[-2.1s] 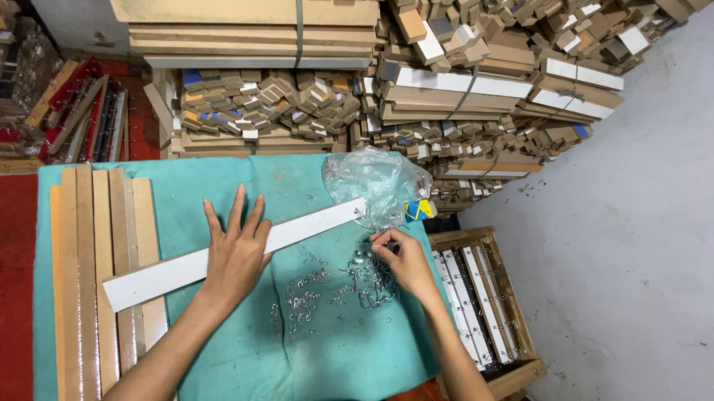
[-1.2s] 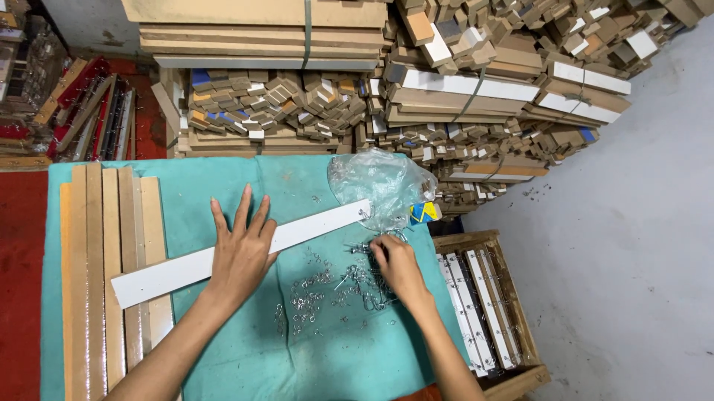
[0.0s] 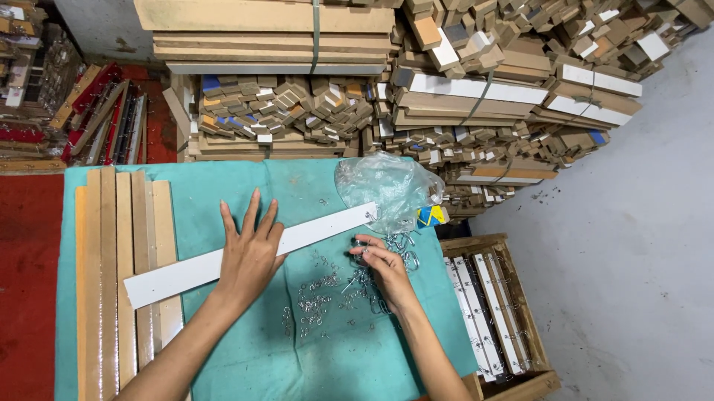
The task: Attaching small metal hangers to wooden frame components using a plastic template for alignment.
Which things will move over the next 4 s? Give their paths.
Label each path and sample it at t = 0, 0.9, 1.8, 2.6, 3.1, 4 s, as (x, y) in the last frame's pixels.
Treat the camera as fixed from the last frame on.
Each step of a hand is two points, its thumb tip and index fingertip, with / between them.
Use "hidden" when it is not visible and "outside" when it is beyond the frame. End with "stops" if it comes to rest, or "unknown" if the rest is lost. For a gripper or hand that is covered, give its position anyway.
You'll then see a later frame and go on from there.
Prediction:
metal wire hook: (359, 250) (345, 253) (366, 238) (340, 238) stops
right hand: (363, 254)/(349, 251) (345, 255)/(344, 247) (366, 238)/(366, 240) (337, 243)/(343, 243) (344, 238)/(345, 243) (342, 238)/(344, 245)

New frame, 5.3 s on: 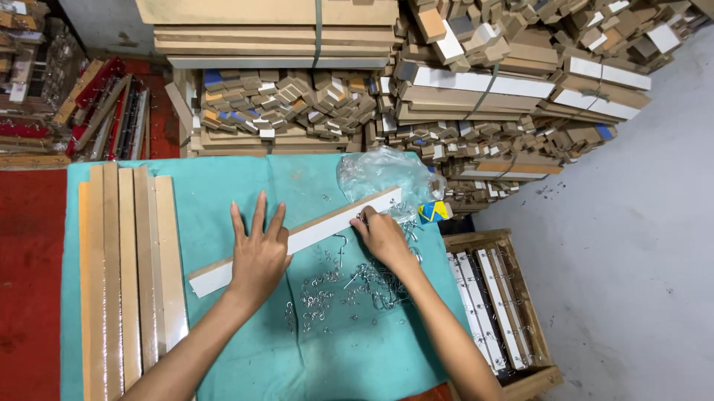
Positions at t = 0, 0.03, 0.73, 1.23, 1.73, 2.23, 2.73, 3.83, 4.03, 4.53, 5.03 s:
white-faced wooden strip: (296, 241) (294, 241) (295, 239) (295, 239) (294, 241) (295, 240) (294, 240) (295, 239) (303, 237) (311, 229) (310, 230)
metal wire hook: (340, 245) (340, 245) (342, 241) (343, 245) (336, 247) (324, 242) (326, 241) (317, 232) (323, 230) (333, 225) (333, 225)
left hand: (286, 254)/(282, 232) (286, 254)/(282, 231) (289, 254)/(282, 229) (290, 254)/(281, 230) (291, 255)/(281, 228) (290, 256)/(279, 233) (290, 255)/(279, 232) (289, 258)/(280, 230) (294, 248)/(277, 233) (287, 243)/(271, 233) (283, 243)/(265, 239)
right hand: (354, 223)/(363, 223) (353, 224)/(364, 222) (341, 245)/(347, 243) (343, 249)/(347, 234) (337, 249)/(339, 250) (328, 244)/(330, 248) (330, 240)/(326, 245) (316, 237)/(323, 239) (324, 235)/(327, 236) (340, 247)/(343, 235) (365, 283)/(366, 279)

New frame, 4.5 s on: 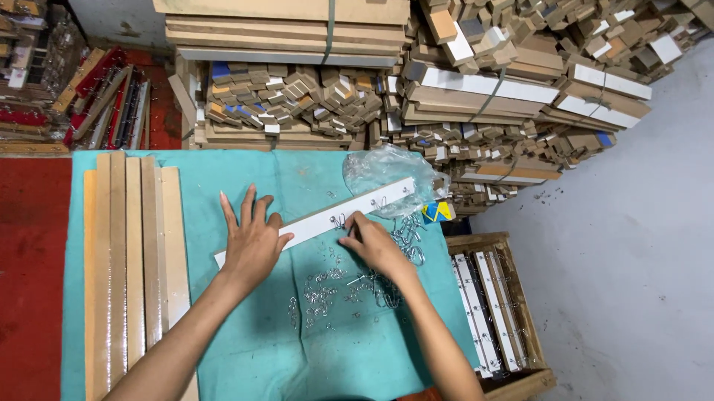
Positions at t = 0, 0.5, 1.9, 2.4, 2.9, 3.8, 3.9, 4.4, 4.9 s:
metal wire hook: hidden (366, 274) (301, 245) (295, 247) (299, 246) (291, 240) stops
left hand: (291, 237)/(275, 227) (287, 237)/(269, 233) (279, 236)/(259, 243) (279, 239)/(261, 241) (282, 239)/(262, 237) (279, 238)/(258, 241) (278, 237)/(258, 241) (277, 235)/(259, 239) (285, 232)/(272, 233)
right hand: (344, 243)/(348, 231) (369, 279)/(370, 275) (307, 243)/(310, 252) (302, 250)/(304, 252) (304, 250)/(304, 255) (300, 246)/(300, 251) (293, 241)/(297, 246) (284, 242)/(296, 248) (353, 258)/(354, 258)

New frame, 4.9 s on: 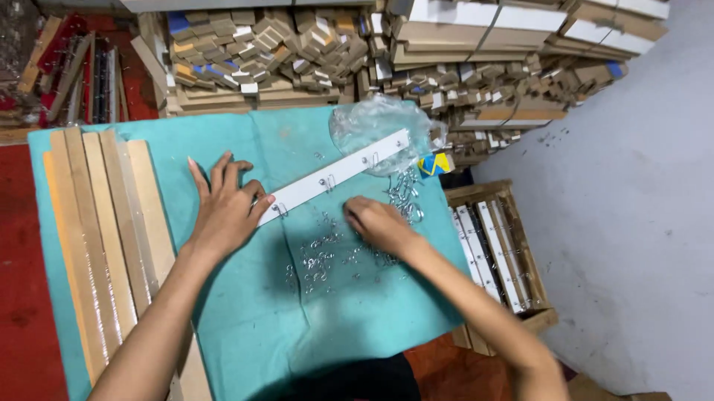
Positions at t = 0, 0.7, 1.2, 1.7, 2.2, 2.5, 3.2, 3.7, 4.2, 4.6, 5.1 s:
metal wire hook: hidden (352, 215) (339, 209) (334, 212) (298, 235) (287, 250) (267, 242) (241, 236) (236, 241) stops
left hand: (272, 199)/(258, 201) (266, 196)/(253, 201) (266, 198)/(252, 203) (260, 201)/(256, 203) (245, 181)/(257, 178) (247, 180)/(259, 180) (236, 207)/(241, 205) (233, 218)/(225, 220) (235, 221)/(224, 221) stops
right hand: (346, 220)/(348, 220) (355, 223)/(356, 221) (344, 216)/(336, 208) (342, 205)/(339, 218) (310, 231)/(295, 238) (283, 243)/(282, 257) (278, 227)/(268, 253) (246, 239)/(246, 243) (241, 246)/(247, 252) (240, 251)/(253, 255) (234, 246)/(245, 249)

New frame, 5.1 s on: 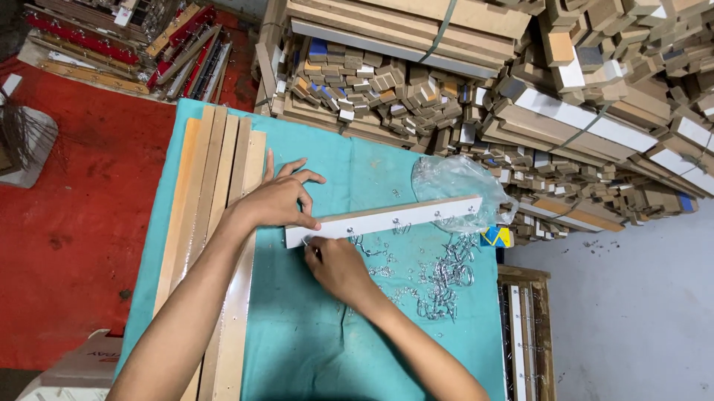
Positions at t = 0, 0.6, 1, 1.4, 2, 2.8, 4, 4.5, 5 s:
white-faced wooden strip: (384, 221) (382, 220) (383, 221) (383, 220) (382, 218) (317, 217) (311, 219) stops
metal wire hook: (308, 244) (305, 240) (302, 237) (223, 246) stops
left hand: (321, 229)/(307, 226) (319, 226)/(304, 224) (318, 225)/(305, 224) (321, 226)/(304, 222) (330, 213)/(317, 213) (358, 223)/(352, 201) (351, 228)/(380, 214) stops
right hand: (305, 249)/(310, 254) (303, 245)/(305, 248) (299, 236)/(305, 244) (338, 250)/(334, 239) (407, 225)/(404, 204) (350, 219)/(355, 208) (420, 228)/(410, 213) (416, 255)/(412, 245) (408, 256)/(405, 251)

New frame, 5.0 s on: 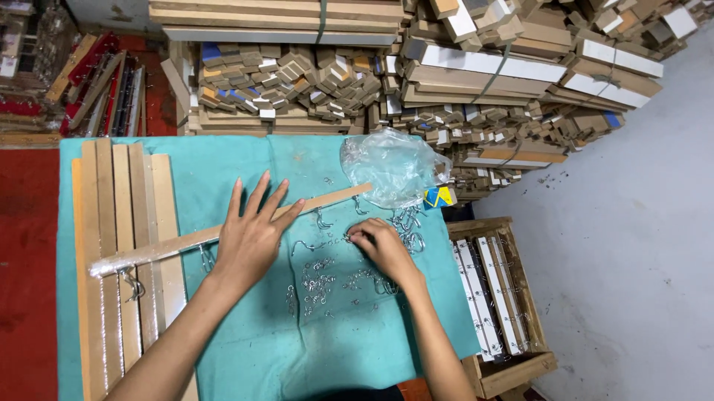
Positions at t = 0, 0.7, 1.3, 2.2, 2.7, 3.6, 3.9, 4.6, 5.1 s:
small metal screw eye: (348, 236) (363, 246) (352, 191) (349, 193) stops
right hand: (350, 240)/(347, 236) (363, 262)/(363, 259) (349, 209)/(348, 201) (351, 196)/(348, 194) (346, 193)/(346, 189) (349, 196)/(343, 196) (345, 192)/(342, 189) (344, 194)/(344, 187) (350, 192)/(342, 185)

